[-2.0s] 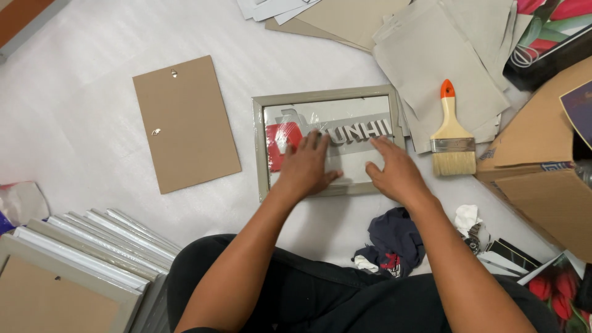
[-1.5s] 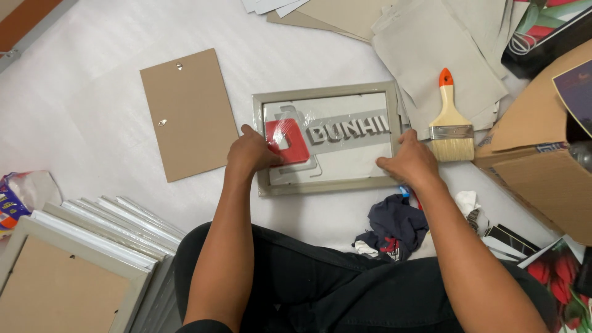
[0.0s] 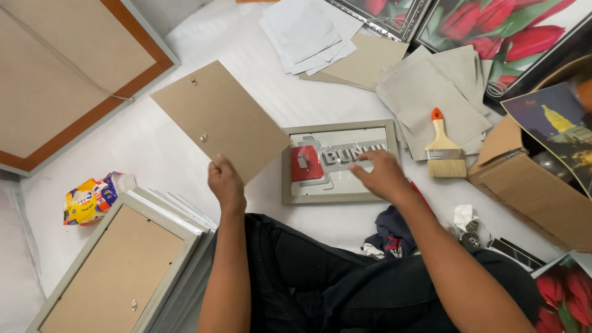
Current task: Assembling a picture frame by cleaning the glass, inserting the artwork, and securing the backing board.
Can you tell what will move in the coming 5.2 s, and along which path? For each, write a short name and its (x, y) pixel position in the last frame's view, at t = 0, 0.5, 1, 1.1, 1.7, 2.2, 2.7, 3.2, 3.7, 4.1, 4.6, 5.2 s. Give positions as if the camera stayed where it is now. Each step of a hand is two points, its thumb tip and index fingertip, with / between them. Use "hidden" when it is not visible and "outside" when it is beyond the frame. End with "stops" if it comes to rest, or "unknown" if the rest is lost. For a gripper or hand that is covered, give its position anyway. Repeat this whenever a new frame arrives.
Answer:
brown backing board: (220, 122) (368, 136) (330, 183) (330, 184) (333, 178) (331, 176) (331, 162) (330, 159) (330, 165) stops
left hand: (220, 157)/(230, 166) (290, 174)/(283, 169) (287, 179)/(278, 171) (289, 183)/(279, 176) (300, 183)/(288, 169) (314, 212)/(325, 177) (316, 200)/(326, 167) (320, 195)/(323, 165) (284, 187)/(284, 186) (290, 199)/(294, 174) (291, 192)/(299, 180) (285, 185)/(274, 173)
right hand: (354, 168)/(360, 160) (436, 134)/(435, 133) (371, 183)/(383, 167) (372, 186)/(383, 170) (369, 187)/(383, 171) (372, 182)/(384, 166) (362, 200)/(370, 170) (370, 192)/(372, 172) (373, 196)/(373, 176) (371, 198)/(374, 174) (375, 200)/(375, 176) (387, 186)/(392, 168)

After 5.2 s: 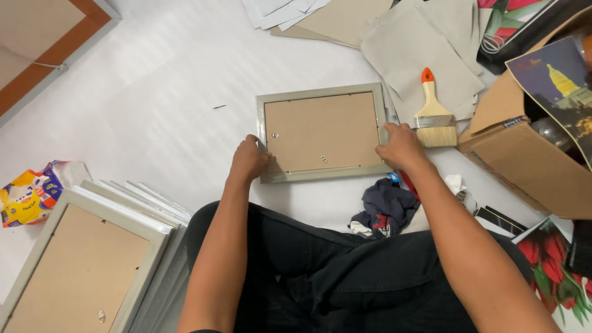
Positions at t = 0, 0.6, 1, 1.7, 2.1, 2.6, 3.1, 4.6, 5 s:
paintbrush with orange-tipped handle: (433, 112) (433, 112) (433, 112) (433, 112) (433, 112) (433, 108) (421, 102) (282, 101) (369, 90)
left hand: (268, 155)/(255, 142) (281, 152)/(270, 140) (285, 152)/(276, 142) (289, 171)/(266, 141) (289, 165)/(265, 141) (282, 148)/(263, 140) (273, 143)/(268, 139) (269, 138)/(267, 130) (268, 139)/(262, 133)
right hand: (381, 149)/(386, 127) (379, 142)/(382, 126) (379, 146)/(380, 124) (357, 167)/(368, 161) (360, 161)/(366, 160) (420, 126)/(446, 108) (416, 103)/(431, 96) (279, 104)/(280, 89) (363, 92)/(370, 86)

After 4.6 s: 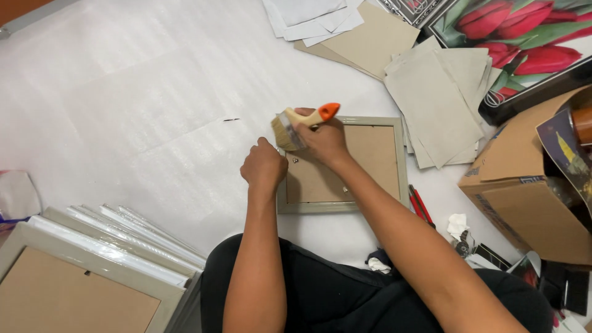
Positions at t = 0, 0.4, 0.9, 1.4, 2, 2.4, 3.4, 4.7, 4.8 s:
silver-grey picture frame: (342, 165) (331, 164) (333, 166) (327, 164) (325, 160) (326, 160) (382, 139) (315, 127) (327, 142)
brown backing board: (346, 165) (330, 164) (333, 165) (328, 162) (325, 160) (326, 160) (376, 141) hidden hidden
paintbrush with orange-tipped handle: (300, 125) (386, 126) (370, 163) (323, 199) (427, 160) (425, 155) stops
dark navy cloth: (381, 257) (381, 257) (381, 257) (381, 257) (381, 257) (381, 257) hidden (354, 228) (361, 224)
left hand: (275, 162)/(268, 150) (270, 161)/(259, 152) (265, 158)/(259, 147) (259, 153)/(252, 144) (267, 152)/(256, 152) (271, 155)/(256, 174) (314, 154)/(294, 165) (324, 118)/(287, 93) (335, 144)/(291, 98)
right hand: (297, 127)/(298, 111) (383, 128)/(387, 122) (372, 166)/(373, 153) (327, 200)/(328, 181) (420, 164)/(431, 150) (374, 187)/(388, 177) (453, 172)/(458, 170) (364, 229)/(363, 217) (364, 218)/(361, 209)

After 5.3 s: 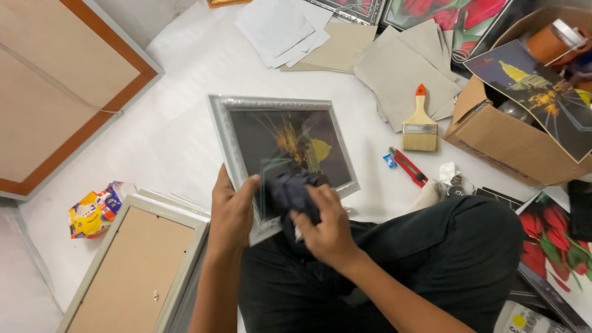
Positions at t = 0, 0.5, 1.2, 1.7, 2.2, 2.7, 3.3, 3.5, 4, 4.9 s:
silver-grey picture frame: (285, 162) (288, 216) (282, 208) (285, 211) (284, 209) (282, 206) (284, 217) (279, 218) (260, 208) (322, 115)
dark navy cloth: (294, 199) (306, 218) (253, 228) (272, 160) (256, 220) (272, 256) (330, 171) (336, 191) (359, 222) (354, 153)
left hand: (258, 181)/(245, 153) (251, 246)/(245, 222) (247, 233)/(253, 220) (257, 236)/(255, 222) (247, 236)/(254, 224) (241, 231)/(249, 221) (242, 242)/(246, 225) (239, 239)/(248, 225) (231, 239)/(243, 235) (305, 111)/(284, 98)
right hand: (294, 213)/(299, 192) (316, 241)/(314, 210) (265, 256)/(255, 226) (291, 166)/(288, 149) (269, 246)/(258, 218) (284, 289)/(264, 256) (338, 159)/(338, 160) (344, 186)/(342, 170) (367, 208)/(354, 197) (357, 136)/(363, 144)

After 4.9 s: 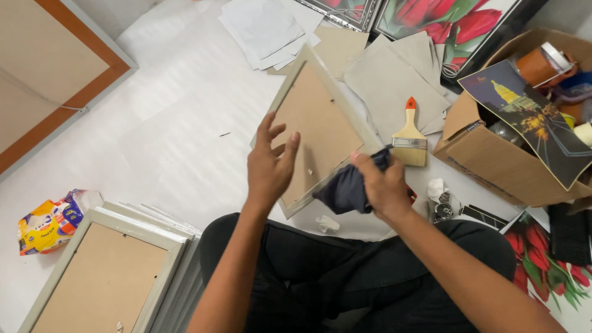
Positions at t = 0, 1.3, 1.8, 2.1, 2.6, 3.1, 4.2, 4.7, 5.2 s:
silver-grey picture frame: (314, 131) (307, 148) (307, 148) (309, 152) (307, 147) (310, 145) (311, 146) (310, 147) (326, 128)
brown backing board: (314, 131) (307, 148) (307, 148) (309, 152) (304, 148) (312, 143) (311, 146) (310, 147) (326, 129)
dark navy cloth: (352, 186) (300, 179) (368, 165) (368, 147) (323, 149) (271, 147) (389, 186) (367, 171) (393, 166)
left hand: (296, 131)/(271, 111) (269, 158)/(257, 158) (275, 161)/(258, 155) (277, 164)/(260, 158) (275, 162)/(259, 154) (261, 156)/(263, 154) (266, 144)/(253, 146) (268, 147)/(252, 150) (278, 136)/(272, 145)
right hand: (354, 157)/(360, 167) (302, 196)/(295, 179) (368, 158)/(367, 149) (364, 131)/(360, 124) (312, 128)/(320, 126) (277, 152)/(262, 137) (382, 162)/(392, 164) (363, 152)/(368, 155) (377, 138)/(385, 139)

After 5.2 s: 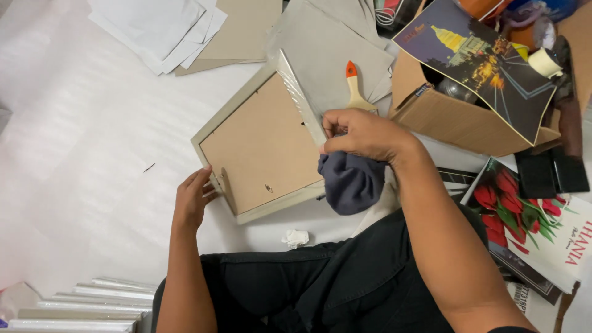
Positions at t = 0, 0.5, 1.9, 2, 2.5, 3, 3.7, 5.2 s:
silver-grey picture frame: (262, 143) (308, 140) (194, 169) (197, 178) (189, 185) (207, 181) (183, 184) (201, 170)
brown backing board: (262, 145) (303, 147) hidden hidden hidden hidden hidden hidden
dark navy cloth: (352, 180) (391, 188) (240, 229) (245, 218) (202, 173) (243, 149) (238, 233) (214, 164)
left hand: (209, 167)/(210, 171) (239, 169)/(239, 165) (218, 152)/(170, 109) (203, 157)/(158, 113) (182, 187)/(121, 121) (185, 188)/(125, 127) (170, 182)/(104, 131) (172, 179)/(111, 122)
right hand: (324, 151)/(333, 148) (344, 157)/(351, 147) (231, 203)/(223, 194) (243, 199)/(238, 192) (206, 162)/(203, 148) (235, 133)/(233, 139) (226, 212)/(227, 204) (218, 160)/(211, 144)

